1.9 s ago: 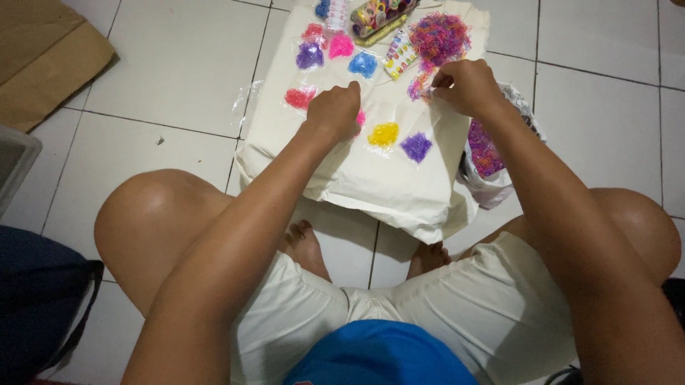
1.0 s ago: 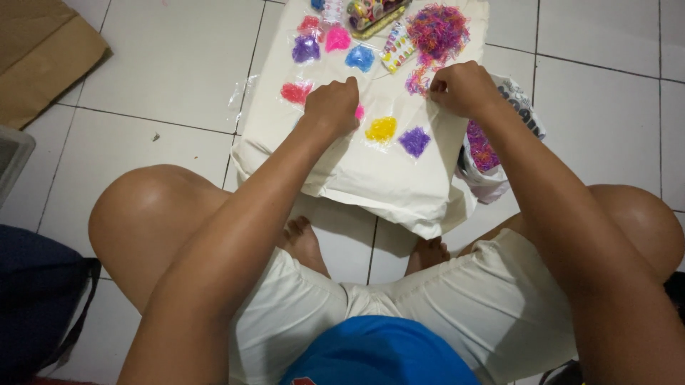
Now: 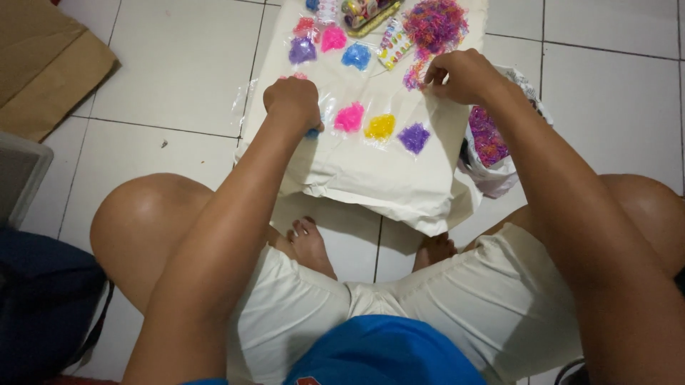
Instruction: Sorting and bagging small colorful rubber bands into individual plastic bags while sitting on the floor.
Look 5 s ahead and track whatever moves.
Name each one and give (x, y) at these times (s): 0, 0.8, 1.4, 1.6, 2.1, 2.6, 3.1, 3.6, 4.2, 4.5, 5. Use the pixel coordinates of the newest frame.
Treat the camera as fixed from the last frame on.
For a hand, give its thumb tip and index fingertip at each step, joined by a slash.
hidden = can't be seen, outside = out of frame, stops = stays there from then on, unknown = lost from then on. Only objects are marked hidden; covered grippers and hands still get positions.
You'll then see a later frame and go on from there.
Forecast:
small bag of blue rubber bands: (311, 132) (317, 109) (368, 101) (368, 102) (370, 105) (359, 97) (314, 123) (308, 122) stops
left hand: (316, 128)/(301, 111) (302, 105)/(309, 99) (362, 88)/(361, 92) (360, 95)/(363, 92) (365, 88)/(366, 92) (352, 97)/(354, 82) (303, 100)/(306, 88) (384, 87)/(386, 68) (526, 344)/(565, 317) outside (418, 251)/(408, 232)
right hand: (434, 93)/(430, 83) (438, 85)/(437, 82) (398, 71)/(397, 66) (397, 77)/(397, 70) (396, 69)/(396, 69) (438, 57)/(415, 48) (434, 84)/(432, 82) (446, 79)/(440, 78) (456, 74)/(451, 72) (443, 73)/(431, 74) (460, 88)/(449, 87)

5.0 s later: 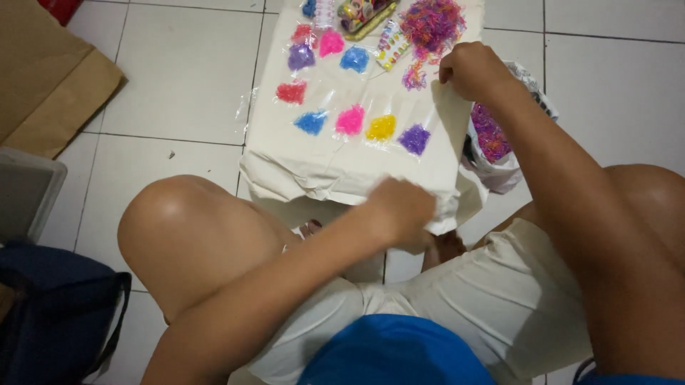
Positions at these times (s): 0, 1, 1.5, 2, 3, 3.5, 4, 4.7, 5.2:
left hand: (419, 242)/(408, 224) (365, 96)/(371, 93) (370, 98)/(371, 100) (386, 81)/(385, 84) (393, 78)/(389, 79) (372, 84)/(379, 87) stops
right hand: (455, 79)/(444, 79) (440, 82)/(438, 83) (424, 85)/(424, 83) (402, 85)/(403, 85) (435, 92)/(398, 92) (425, 85)/(423, 79) (443, 70)/(432, 64) (437, 72)/(435, 69) (432, 82)/(432, 80)

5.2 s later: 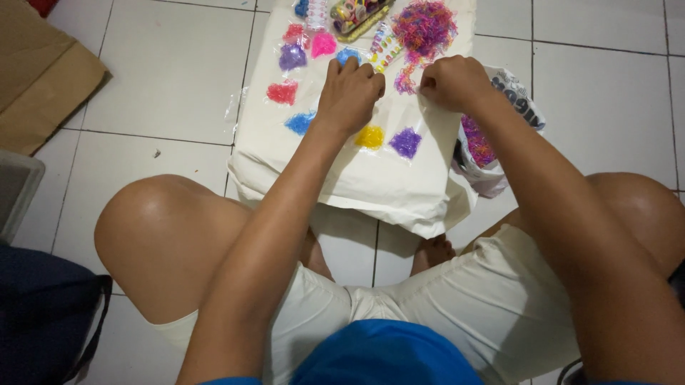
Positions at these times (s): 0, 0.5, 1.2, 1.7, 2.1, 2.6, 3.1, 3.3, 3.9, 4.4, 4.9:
small bag of blue rubber bands: (299, 123) (299, 123) (299, 123) (299, 123) (299, 123) (299, 123) (299, 123) (299, 123) (299, 123) (305, 129) (389, 89)
small bag of purple rubber bands: (406, 142) (406, 142) (403, 153) (418, 121) (425, 105) (428, 131) (430, 130) (437, 132) stops
left hand: (368, 92)/(373, 95) (397, 110)/(404, 95) (415, 111)/(412, 107) (415, 79)/(416, 79) (406, 46)/(424, 7) (361, 101)/(367, 95) (321, 83)/(329, 72) (285, 75)/(290, 67) (304, 87)/(309, 87) (307, 87)/(311, 89) (365, 51)/(371, 56)
right hand: (429, 90)/(429, 88) (425, 95)/(421, 90) (433, 117)/(426, 119) (453, 107)/(430, 100) (439, 95)/(441, 85) (449, 114)/(441, 107) (426, 96)/(429, 93) (430, 94)/(431, 94) (421, 77)/(423, 76) (413, 83)/(412, 81) (394, 48)/(394, 47)

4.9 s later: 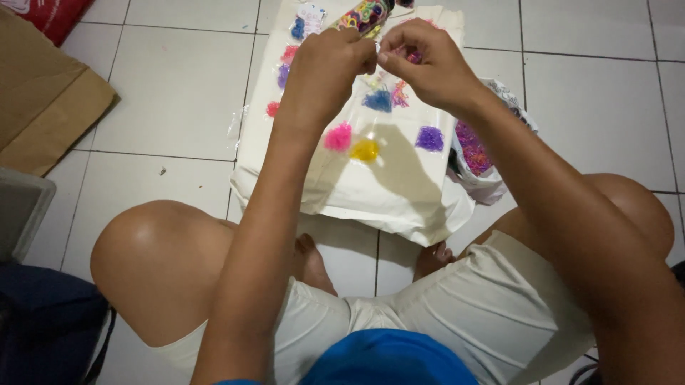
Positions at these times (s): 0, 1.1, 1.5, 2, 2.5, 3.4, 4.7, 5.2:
small bag of blue rubber bands: (377, 99) (383, 108) (375, 114) (316, 132) (307, 137) stops
left hand: (357, 64)/(363, 68) (399, 70)/(401, 68) (354, 68)/(356, 69) (285, 103)/(298, 104) (290, 98)/(292, 82) (338, 105)/(340, 107) stops
right hand: (384, 61)/(384, 59) (429, 116)/(399, 103) (425, 64)/(400, 56) (408, 101)/(412, 99) (420, 95)/(418, 90) (421, 92)/(420, 95) (420, 91)/(421, 85) (409, 86)/(416, 83)

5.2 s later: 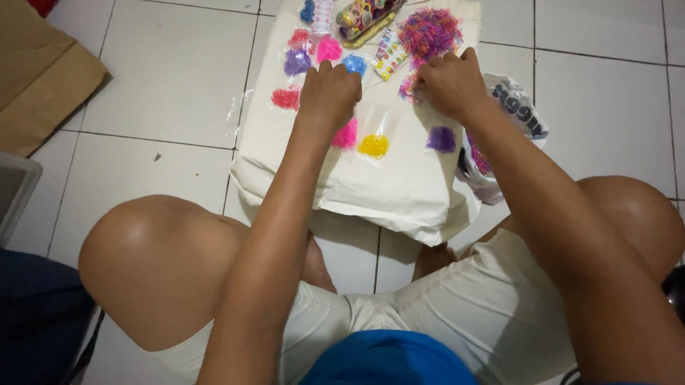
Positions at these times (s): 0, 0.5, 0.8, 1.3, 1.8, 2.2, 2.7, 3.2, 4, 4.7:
small bag of pink rubber bands: (345, 134) (344, 133) (347, 133) (349, 128) (363, 119) (355, 118) (352, 126) stops
small bag of red rubber bands: (285, 98) (285, 98) (285, 98) (285, 98) (285, 98) (285, 98) (285, 98) (283, 93) (395, 91) (412, 91)
left hand: (344, 97)/(350, 98) (341, 98)/(349, 96) (342, 100)/(349, 99) (353, 91)/(360, 91) (367, 83)/(371, 88) (349, 77)/(356, 82) (267, 90)/(267, 72) (279, 91)/(272, 87) (387, 97)/(388, 77) (407, 99)/(402, 79)
right hand: (417, 82)/(425, 79) (431, 91)/(432, 88) (430, 100)/(434, 90) (428, 90)/(431, 93) (409, 77)/(410, 75) (414, 86)/(416, 81) (424, 88)/(425, 84) (425, 87)/(426, 84) (421, 64)/(428, 61) (453, 78)/(423, 76)

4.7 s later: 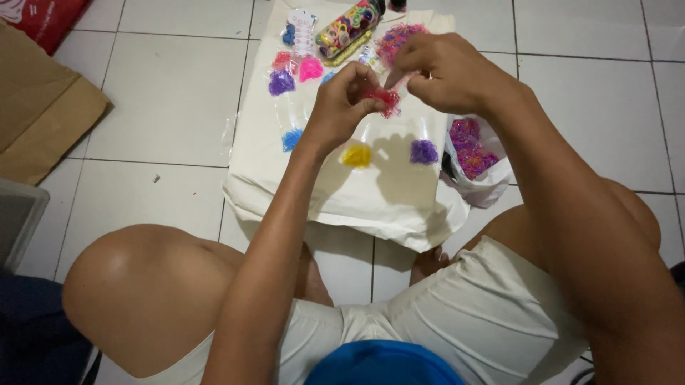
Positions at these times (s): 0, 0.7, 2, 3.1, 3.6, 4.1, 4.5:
small bag of red rubber bands: (380, 101) (384, 103) hidden (273, 134) (273, 134) hidden hidden
left hand: (384, 108)/(376, 89) (397, 116)/(395, 78) (295, 110)/(285, 70) (354, 121)/(357, 121) (358, 118)/(360, 117) (281, 109)/(286, 93) (293, 107)/(291, 94)
right hand: (423, 85)/(396, 85) (425, 108)/(397, 93) (409, 101)/(403, 97) (395, 108)/(388, 103) (385, 94)/(388, 99) (395, 96)/(398, 100) (395, 99)/(398, 102)

